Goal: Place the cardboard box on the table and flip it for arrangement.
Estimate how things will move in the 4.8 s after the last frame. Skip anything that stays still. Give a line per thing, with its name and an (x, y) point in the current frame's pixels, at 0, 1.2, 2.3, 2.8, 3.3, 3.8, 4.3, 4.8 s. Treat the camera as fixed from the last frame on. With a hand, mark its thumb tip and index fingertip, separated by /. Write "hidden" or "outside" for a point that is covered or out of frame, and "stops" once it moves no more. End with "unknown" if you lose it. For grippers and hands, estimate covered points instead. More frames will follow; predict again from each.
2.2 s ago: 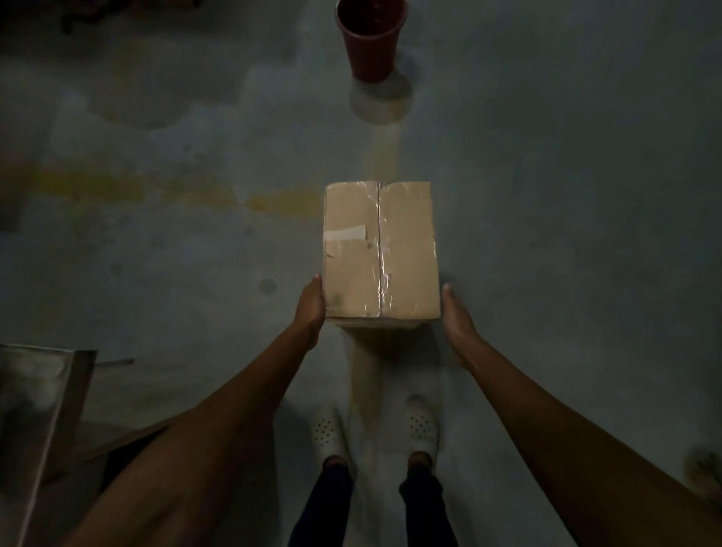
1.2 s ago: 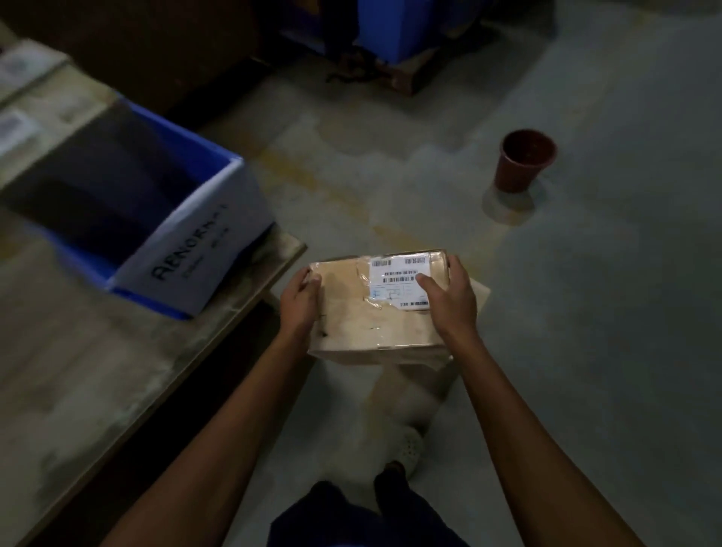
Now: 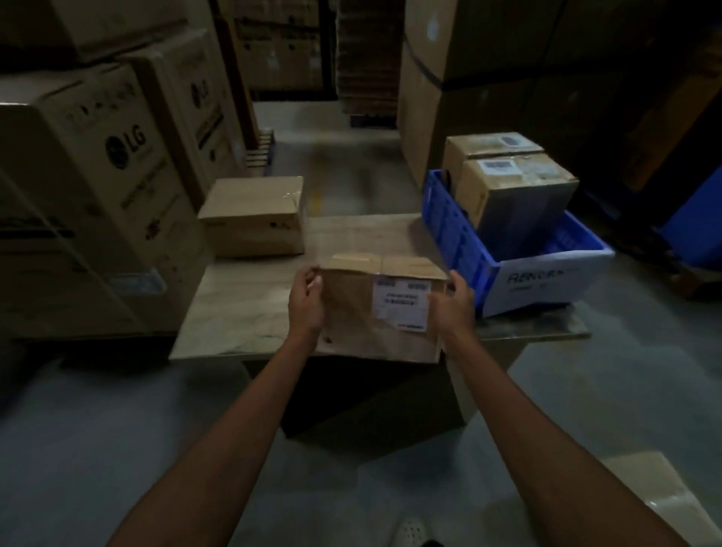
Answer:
Pico cardboard box with white labels: (379, 308) (367, 257) (368, 266) (370, 271) (371, 277) (369, 278) (370, 275) (362, 221)
left hand: (319, 279)/(321, 269) (339, 260)/(336, 253) (364, 263)/(357, 235) (355, 246)/(354, 222) (363, 227)/(360, 212) (364, 222)/(356, 205) (348, 194)/(326, 202) (324, 152)/(321, 159)
right hand: (430, 288)/(451, 266) (393, 264)/(401, 252) (366, 257)/(367, 237) (367, 241)/(373, 221) (364, 238)/(367, 218) (368, 229)/(375, 208) (389, 200)/(408, 203) (396, 160)/(405, 160)

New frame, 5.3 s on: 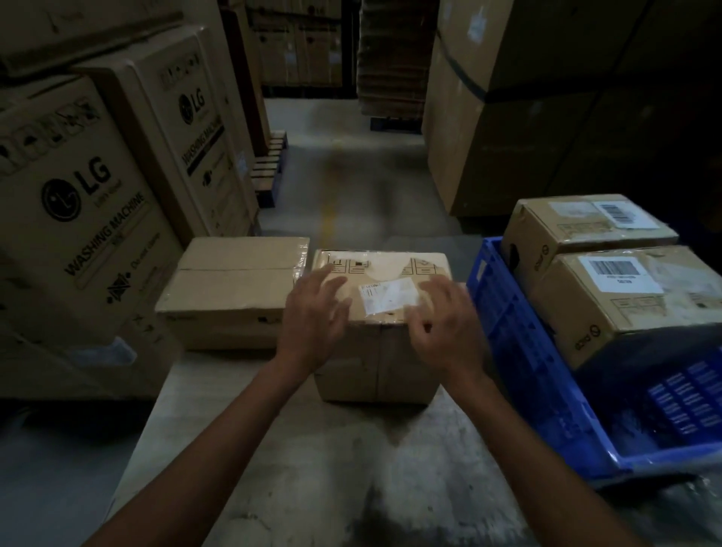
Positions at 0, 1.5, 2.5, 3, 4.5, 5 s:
Pico cardboard box with white labels: (379, 324) (379, 325) (396, 338) (396, 361) stops
left hand: (347, 298)/(342, 278) (374, 277)/(371, 252) (336, 278)/(340, 296) (353, 392)/(346, 385) (391, 345)/(382, 311) (397, 344)/(385, 297)
right hand: (413, 308)/(421, 283) (374, 282)/(392, 257) (448, 294)/(462, 300) (434, 402)/(448, 389) (398, 354)/(405, 321) (389, 338)/(401, 299)

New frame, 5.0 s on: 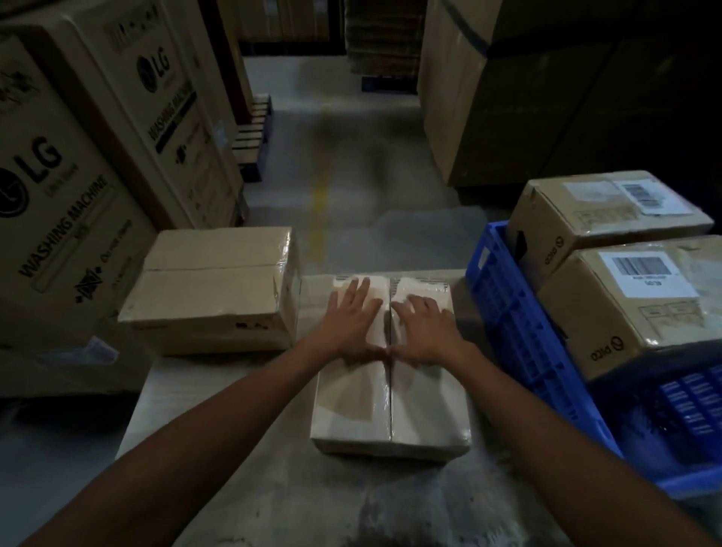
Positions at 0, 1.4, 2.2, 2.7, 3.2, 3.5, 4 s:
Pico cardboard box with white labels: (390, 367) (387, 338) (388, 337) (385, 337) (392, 357) (374, 370) (383, 361)
left hand: (390, 352)/(377, 297) (315, 256)/(309, 257) (368, 320)/(361, 282) (375, 307)/(368, 267) (382, 298)/(347, 283) (346, 269)/(362, 300) (340, 291)/(353, 296)
right hand: (382, 348)/(395, 300) (454, 250)/(457, 258) (400, 322)/(408, 289) (388, 308)/(391, 270) (469, 296)/(507, 295) (464, 282)/(437, 310) (440, 295)/(428, 305)

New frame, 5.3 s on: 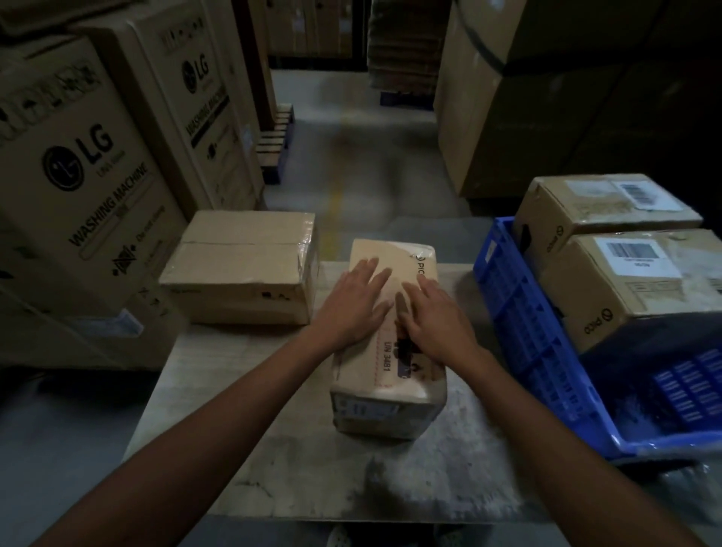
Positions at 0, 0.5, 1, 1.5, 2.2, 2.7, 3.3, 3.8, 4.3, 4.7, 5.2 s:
Pico cardboard box with white labels: (390, 336) (389, 336) (389, 337) (389, 343) (393, 323) (382, 334) (390, 313) (386, 325) stops
left hand: (389, 300)/(386, 266) (387, 279)/(385, 264) (383, 270)/(375, 242) (363, 258)/(375, 277) (321, 279)/(343, 277) (322, 285)/(340, 303) (334, 276)/(360, 284) (339, 298)/(349, 295) (379, 347)/(373, 309) (384, 303)/(383, 278) (386, 271)/(384, 257)
right hand: (399, 307)/(403, 283) (400, 289)/(404, 280) (393, 281)/(406, 260) (425, 278)/(413, 296) (464, 295)/(438, 292) (442, 296)/(419, 308) (443, 293)/(421, 297) (425, 316)/(432, 299) (390, 344)/(401, 315) (392, 303)/(402, 281) (397, 288)/(406, 266)

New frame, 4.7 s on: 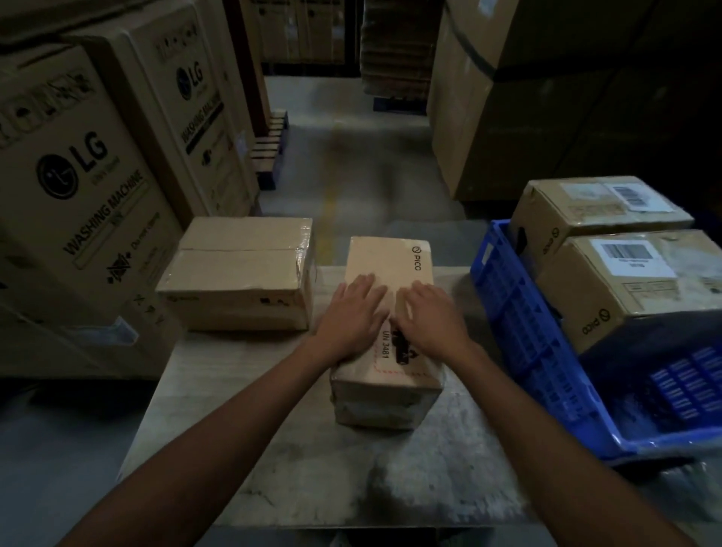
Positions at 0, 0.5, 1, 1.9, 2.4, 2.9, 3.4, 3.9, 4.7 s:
Pico cardboard box with white labels: (387, 330) (387, 328) (390, 328) (414, 343) (436, 341) (432, 309) (424, 290) (395, 276) (375, 265)
left hand: (385, 307)/(383, 283) (386, 275)/(383, 262) (383, 275)/(370, 249) (367, 301)/(333, 286) (378, 315)/(361, 280) (383, 304)/(364, 265) (392, 291)/(370, 266) (363, 272)/(348, 254) (343, 267)/(332, 249)
right hand: (392, 308)/(401, 285) (396, 292)/(405, 271) (398, 288)/(402, 282) (388, 385)/(414, 323) (459, 312)/(465, 288) (460, 312)/(478, 260) (439, 294)/(449, 265) (409, 281)/(420, 255) (393, 269)/(402, 246)

